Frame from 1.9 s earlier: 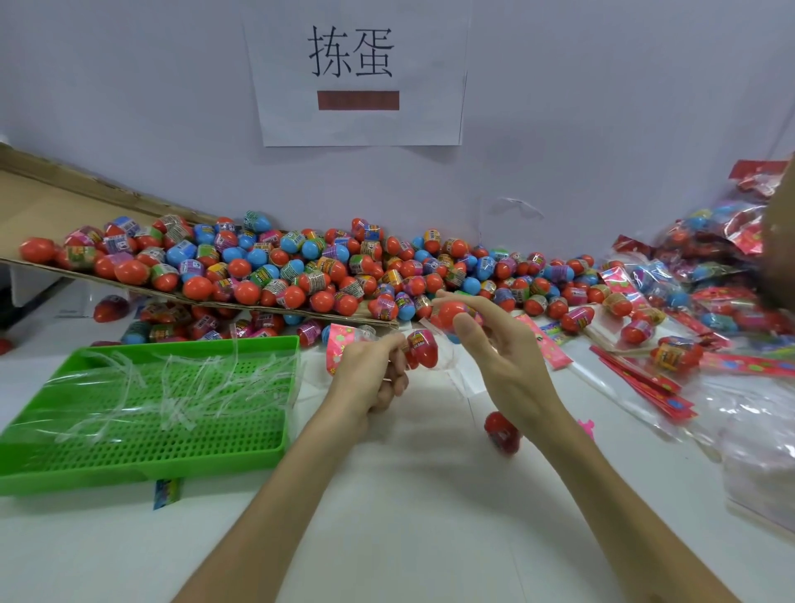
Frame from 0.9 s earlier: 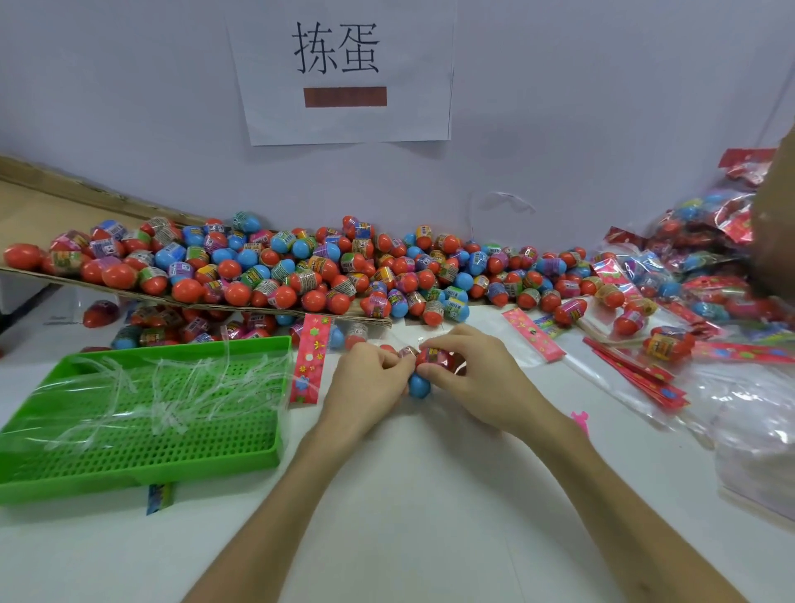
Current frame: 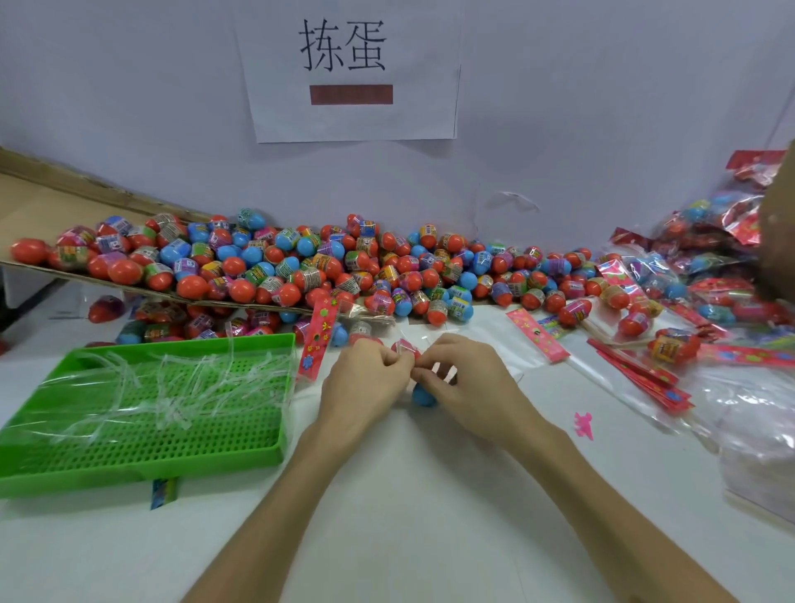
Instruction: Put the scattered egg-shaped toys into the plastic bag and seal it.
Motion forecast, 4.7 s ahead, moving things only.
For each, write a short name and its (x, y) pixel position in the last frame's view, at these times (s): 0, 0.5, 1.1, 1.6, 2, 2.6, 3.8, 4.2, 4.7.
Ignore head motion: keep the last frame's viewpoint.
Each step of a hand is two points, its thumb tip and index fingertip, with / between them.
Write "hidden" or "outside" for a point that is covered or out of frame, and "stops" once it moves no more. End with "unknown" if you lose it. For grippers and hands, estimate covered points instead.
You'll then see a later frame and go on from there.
clear plastic bag with red header: (356, 342) (351, 338) (349, 347) (382, 352) (390, 369) (392, 413) (429, 361) (439, 352) (440, 359)
blue toy egg: (424, 394) (415, 378) (413, 370) (412, 364) (414, 381) (421, 392) (427, 310) (424, 321) (429, 323)
red toy egg with purple label: (406, 352) (399, 351) (383, 345) (392, 351) (392, 363) hidden (447, 350) (458, 346) (454, 356)
red toy egg with gold label: (360, 333) (361, 335) hidden hidden hidden hidden (435, 376) (447, 375) (441, 380)
left hand: (406, 353)/(399, 393) (403, 347)/(385, 388) (415, 332)/(409, 391) (390, 345)/(385, 314) (411, 345)/(392, 322) (415, 343)/(409, 339) (431, 339)/(431, 332) (425, 312)/(433, 303) (426, 347)/(436, 334)
right hand: (414, 372)/(405, 372) (420, 382)/(408, 370) (431, 365)/(418, 349) (417, 368)/(424, 344) (419, 371)/(419, 365) (429, 367)/(424, 364) (434, 316)/(438, 302) (449, 313)/(456, 312) (444, 315)/(439, 316)

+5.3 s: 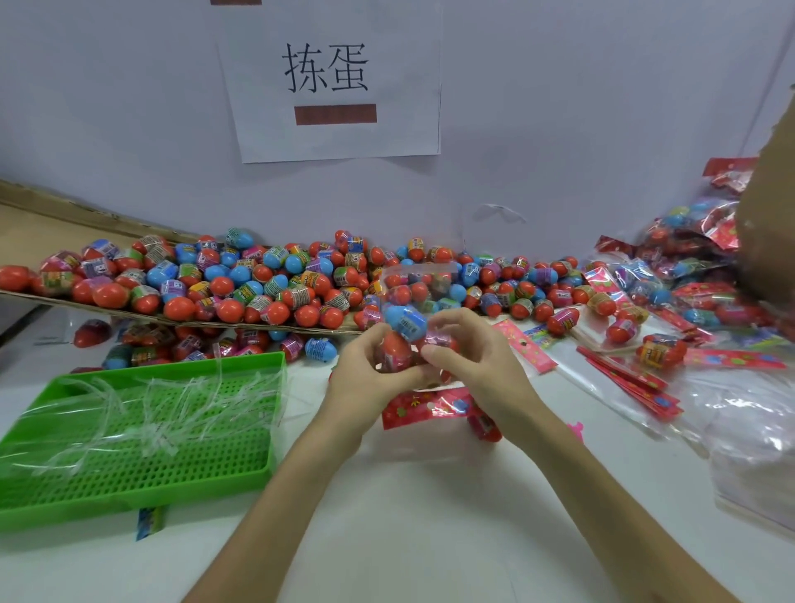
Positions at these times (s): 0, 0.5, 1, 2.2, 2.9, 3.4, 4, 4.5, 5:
clear plastic bag with red header: (417, 352) (418, 342) (419, 363) (410, 373) (408, 364) (394, 359) (390, 358) (396, 367) (429, 414)
blue toy egg: (405, 322) (413, 314) (418, 322) (398, 354) (390, 351) (374, 346) (366, 347) (374, 354) (425, 388)
red toy egg with pink label: (395, 352) (398, 339) (402, 369) (391, 385) (388, 380) (378, 378) (373, 379) (380, 387) (415, 423)
red toy egg with purple label: (439, 346) (439, 344) (438, 355) (431, 363) (428, 357) (415, 346) (405, 344) (407, 353) (444, 399)
red toy egg with gold label: hidden hidden (439, 383) (430, 390) (427, 385) (419, 376) (413, 373) (416, 382) (448, 430)
left hand: (439, 367)/(424, 336) (408, 335)/(409, 318) (405, 347)/(414, 343) (398, 335)/(401, 326) (371, 314)/(392, 307) (351, 309)/(375, 309) (345, 309)/(366, 305) (358, 320)/(377, 313) (416, 341)/(433, 330)
right hand: (418, 343)/(424, 323) (404, 368)/(418, 321) (425, 331)/(430, 313) (415, 341)/(416, 331) (436, 323)/(441, 328) (424, 333)/(419, 336) (418, 345)/(425, 355) (427, 354)/(435, 334) (428, 337)/(428, 319)

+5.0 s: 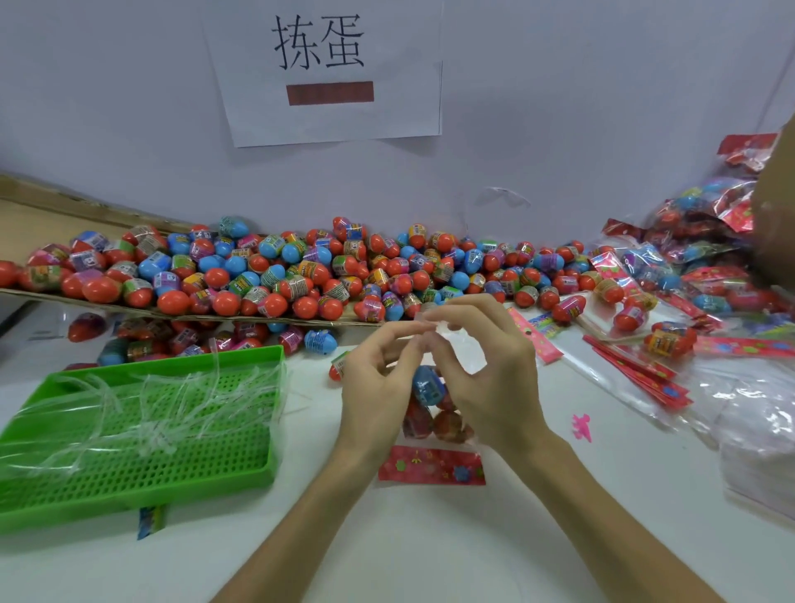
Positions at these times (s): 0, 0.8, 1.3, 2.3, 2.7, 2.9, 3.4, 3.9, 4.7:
clear plastic bag with red header: (432, 410) (434, 413) (436, 420) (391, 374) (401, 380) (407, 377) (406, 361) (407, 360) (427, 374)
blue toy egg: (427, 384) (431, 392) (433, 397) (371, 364) (387, 368) (392, 366) (383, 347) (387, 341) (410, 349)
red toy egg with pink label: (417, 420) (418, 429) (422, 432) (369, 394) (382, 397) (388, 395) (385, 378) (387, 373) (406, 381)
red toy egg with purple label: (447, 395) (450, 397) (450, 405) (400, 364) (416, 370) (422, 365) (420, 345) (423, 344) (445, 348)
red toy egg with gold label: (452, 426) (448, 434) (450, 442) (402, 394) (416, 400) (423, 396) (424, 377) (426, 374) (447, 376)
left hand: (418, 335)/(436, 324) (420, 348)/(443, 334) (425, 348)/(446, 338) (347, 327)/(362, 319) (363, 330)/(378, 322) (368, 324)/(380, 315) (356, 311)/(366, 297) (357, 300)/(370, 285) (407, 332)/(423, 309)
right hand: (431, 331)/(430, 312) (439, 335)/(438, 332) (448, 328)/(445, 328) (447, 258)/(441, 263) (501, 258)/(483, 263) (434, 315)/(431, 314) (436, 314)/(433, 320) (422, 322)/(415, 318) (439, 321)/(426, 318)

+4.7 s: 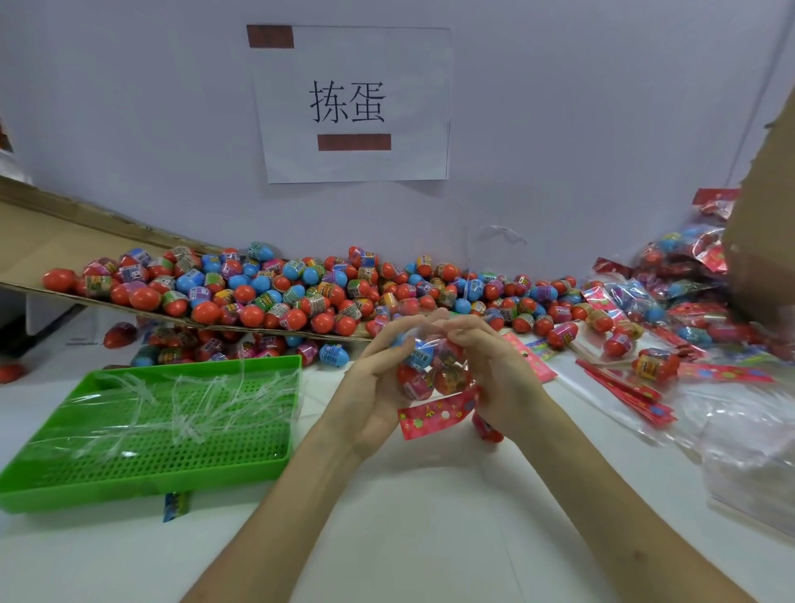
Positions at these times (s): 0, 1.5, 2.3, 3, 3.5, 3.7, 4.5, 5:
clear plastic bag with red header: (434, 377) (461, 382) (440, 366) (427, 357) (406, 347) (425, 339) (428, 350) (429, 353)
blue toy egg: (419, 354) (437, 353) (415, 345) (398, 340) (384, 341) (398, 329) (401, 330) (402, 338)
red toy egg with pink label: (415, 383) (438, 385) (424, 371) (409, 367) (407, 367) (407, 367) stops
red toy egg with purple label: (450, 354) hidden hidden hidden hidden (419, 339) (426, 336) (432, 340)
red toy egg with gold label: (451, 379) (479, 383) (462, 364) (442, 354) (435, 360) (432, 362) (422, 371) (431, 373)
left hand: (417, 339)/(431, 318) (416, 347)/(402, 363) (396, 342)/(388, 358) (382, 343)/(379, 354) (373, 325)/(395, 313) (400, 340)/(418, 309) (415, 321)/(414, 315) (415, 329)/(418, 316)
right hand: (444, 333)/(434, 327) (469, 345)/(488, 347) (452, 334)/(453, 324) (479, 332)/(468, 285) (410, 363)/(403, 327) (430, 342)/(422, 318) (450, 316)/(451, 317) (452, 318)/(450, 316)

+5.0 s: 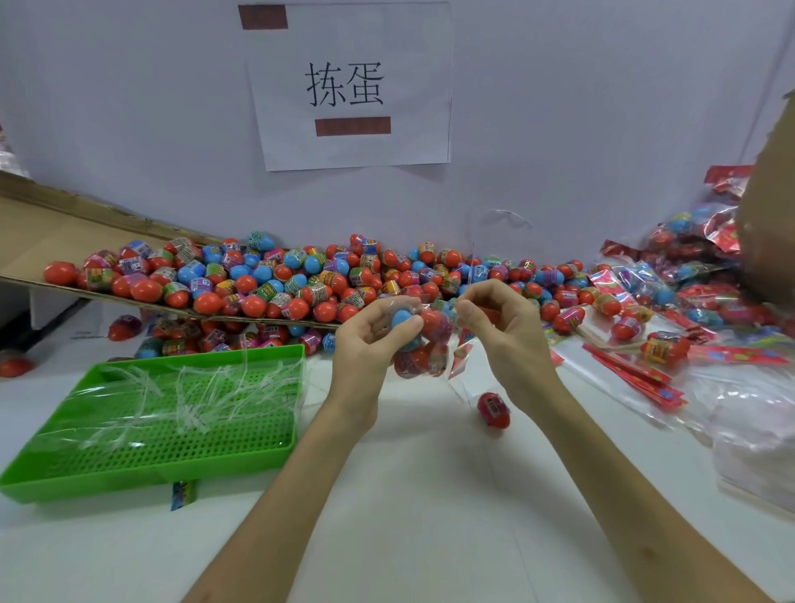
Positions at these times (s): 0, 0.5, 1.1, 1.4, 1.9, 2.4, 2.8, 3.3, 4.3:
clear plastic bag with red header: (432, 339) (425, 344) (427, 356) (432, 363) (433, 363) (461, 329) (423, 309) (423, 305) hidden
blue toy egg: (405, 324) (397, 331) (401, 338) (402, 343) (404, 342) (457, 302) (443, 336) (439, 338) hidden
left hand: (418, 316)/(420, 302) (411, 319)/(415, 312) (420, 333)/(425, 326) (422, 334)/(427, 331) (422, 331)/(426, 329) (408, 328)/(455, 370) (408, 334)/(380, 311) (398, 314)/(400, 304) (401, 323)/(430, 334)
right hand: (455, 303)/(453, 301) (447, 307)/(446, 308) (431, 328)/(432, 320) (436, 333)/(435, 333) (441, 327)/(440, 332) (484, 296)/(477, 290) (457, 298)/(454, 296) (460, 298)/(440, 308) (556, 283)/(537, 278)

